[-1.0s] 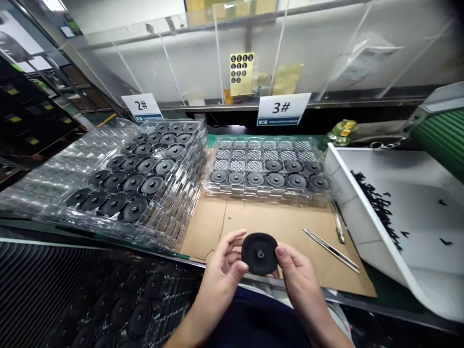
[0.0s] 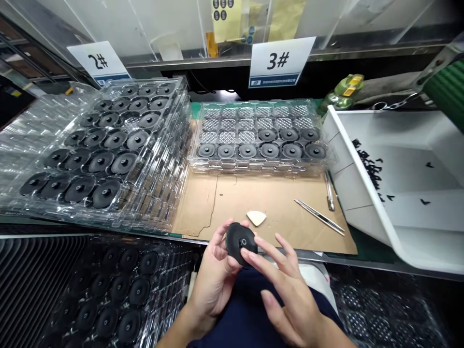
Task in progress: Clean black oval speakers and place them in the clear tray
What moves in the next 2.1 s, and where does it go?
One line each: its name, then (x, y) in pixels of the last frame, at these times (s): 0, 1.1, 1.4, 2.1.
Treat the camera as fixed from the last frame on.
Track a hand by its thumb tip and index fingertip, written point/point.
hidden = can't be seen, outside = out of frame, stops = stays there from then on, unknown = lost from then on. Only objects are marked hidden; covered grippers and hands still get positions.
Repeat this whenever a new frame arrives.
black oval speaker: (241, 244) (250, 246) (277, 297) (276, 281)
left hand: (241, 258)/(233, 223) (244, 252)/(246, 225) (262, 270)/(295, 281) (259, 276)/(286, 257)
right hand: (260, 290)/(247, 256) (303, 261)/(304, 234) (350, 342)/(288, 275) (321, 325)/(293, 250)

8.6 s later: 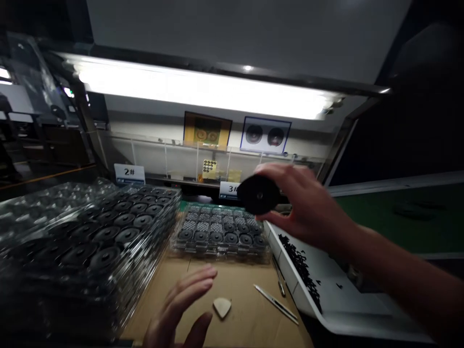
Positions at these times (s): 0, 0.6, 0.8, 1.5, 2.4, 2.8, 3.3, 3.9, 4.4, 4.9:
black oval speaker: (259, 194) (208, 314) (206, 331) (195, 291) (213, 291) (213, 301) (210, 291) (216, 291) (211, 286) (220, 290)
cream wedge-shaped sponge: (222, 307) (222, 307) (222, 307) (221, 277) (224, 297) (212, 275) (219, 269) (232, 272) (217, 300) (222, 274)
left hand: (204, 309)/(210, 282) (210, 337)/(216, 308) (205, 345)/(204, 307) (191, 290)/(194, 282) (212, 293)/(216, 276) (209, 295)/(219, 296) (206, 286)/(214, 282) (207, 284)/(215, 280) (213, 289)/(215, 273) (213, 286)/(219, 279)
right hand: (256, 209)/(254, 175) (209, 317)/(200, 323) (210, 318)/(197, 339) (217, 278)/(215, 275) (229, 298)/(219, 286) (214, 277)/(205, 273) (221, 268)/(215, 263) (230, 275)/(226, 265) (222, 296)/(212, 284) (230, 286)/(221, 276)

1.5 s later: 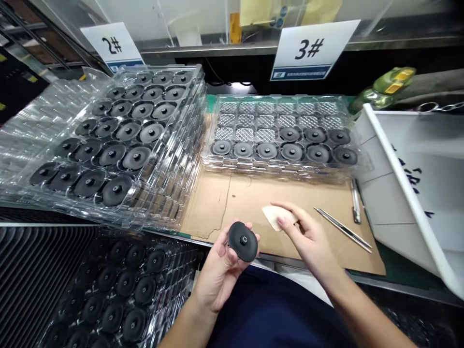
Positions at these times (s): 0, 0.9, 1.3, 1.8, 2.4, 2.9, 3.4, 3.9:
black oval speaker: (243, 242) (289, 298) (291, 318) (278, 282) (284, 267) (285, 289) (310, 305) (290, 300)
cream wedge-shaped sponge: (278, 217) (321, 323) (287, 273) (283, 223) (314, 236) outside (314, 277) (295, 243)
left hand: (238, 249)/(238, 222) (298, 334)/(285, 248) (290, 335)/(292, 283) (273, 289)/(279, 251) (270, 266)/(276, 237) (301, 324)/(282, 242) (303, 329)/(292, 255) (277, 314)/(285, 262)
right hand: (273, 220)/(267, 210) (331, 321)/(306, 300) (296, 285)/(269, 264) (291, 227)/(276, 213) (312, 243)/(300, 221) (319, 327)/(293, 306) (344, 315)/(316, 290) (311, 250)/(289, 240)

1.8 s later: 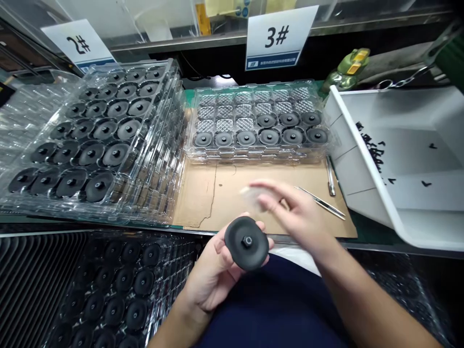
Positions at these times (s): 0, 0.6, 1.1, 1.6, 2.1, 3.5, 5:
black oval speaker: (246, 243) (255, 232) (249, 245) (268, 253) (255, 253) (238, 238) (252, 250)
cream wedge-shaped sponge: (255, 197) (280, 204) (266, 283) (269, 229) (261, 210) hidden (259, 200)
left hand: (239, 245)/(250, 220) (240, 231)/(251, 211) (256, 264)/(251, 211) (255, 266)/(260, 220) (240, 263)/(255, 228) (215, 250)/(233, 211) (235, 254)/(255, 224)
right hand: (260, 199)/(249, 189) (278, 209)/(268, 193) (273, 267)/(251, 253) (291, 254)/(269, 238) (274, 214)/(256, 208) (261, 232)/(252, 229) (268, 205)/(251, 197)

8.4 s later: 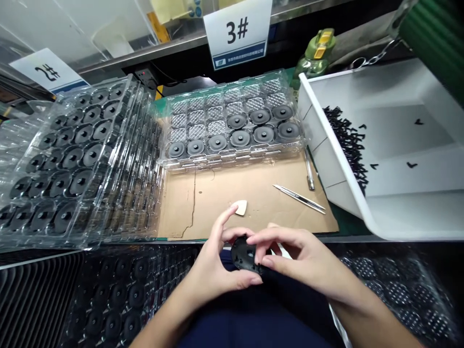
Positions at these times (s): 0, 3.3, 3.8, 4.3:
black oval speaker: hidden (59, 144) (8, 132) (214, 228)
left hand: (262, 280)/(236, 208) (68, 141)/(68, 142) (15, 137)/(16, 136) (215, 232)/(209, 228)

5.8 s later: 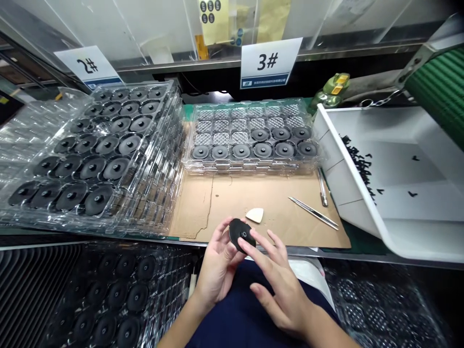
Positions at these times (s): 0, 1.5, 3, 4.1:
black oval speaker: (242, 236) (252, 254) (256, 265) (245, 240)
left hand: (236, 242)/(232, 219) (246, 260)/(251, 230) (237, 262)/(265, 248) (248, 260)/(237, 219)
right hand: (251, 286)/(244, 246) (284, 302)/(265, 256) (281, 308)/(263, 239) (284, 263)/(277, 229)

